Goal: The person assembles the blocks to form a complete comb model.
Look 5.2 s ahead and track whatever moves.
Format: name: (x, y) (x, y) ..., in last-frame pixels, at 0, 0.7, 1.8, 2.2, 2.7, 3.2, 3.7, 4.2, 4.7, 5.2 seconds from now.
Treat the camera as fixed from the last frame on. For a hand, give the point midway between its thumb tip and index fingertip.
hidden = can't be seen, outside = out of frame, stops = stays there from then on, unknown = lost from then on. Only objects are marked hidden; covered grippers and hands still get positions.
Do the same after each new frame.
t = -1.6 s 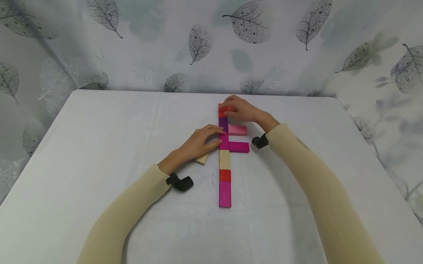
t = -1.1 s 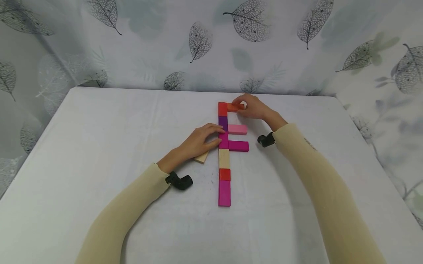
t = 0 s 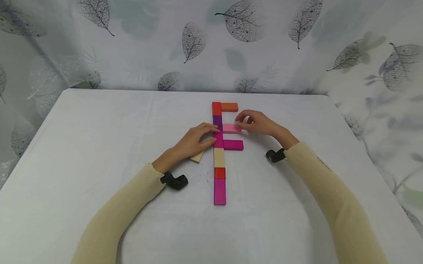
right hand: (239, 123) (237, 128) (236, 107) (238, 106) (241, 116) (234, 131) (219, 151) (206, 161) (206, 166) (206, 170)

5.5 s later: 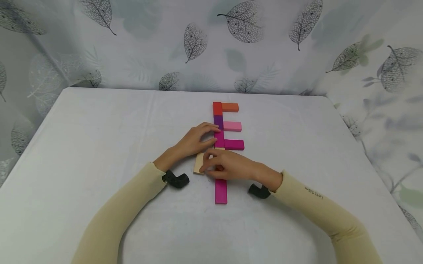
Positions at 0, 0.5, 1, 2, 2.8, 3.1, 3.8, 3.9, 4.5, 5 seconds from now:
plain wooden block: (200, 164) (200, 165) (202, 168) (203, 167) (223, 162) (232, 162) (237, 166) stops
right hand: (207, 174) (205, 170) (204, 172) (204, 171) (223, 165) (231, 165) (235, 169) stops

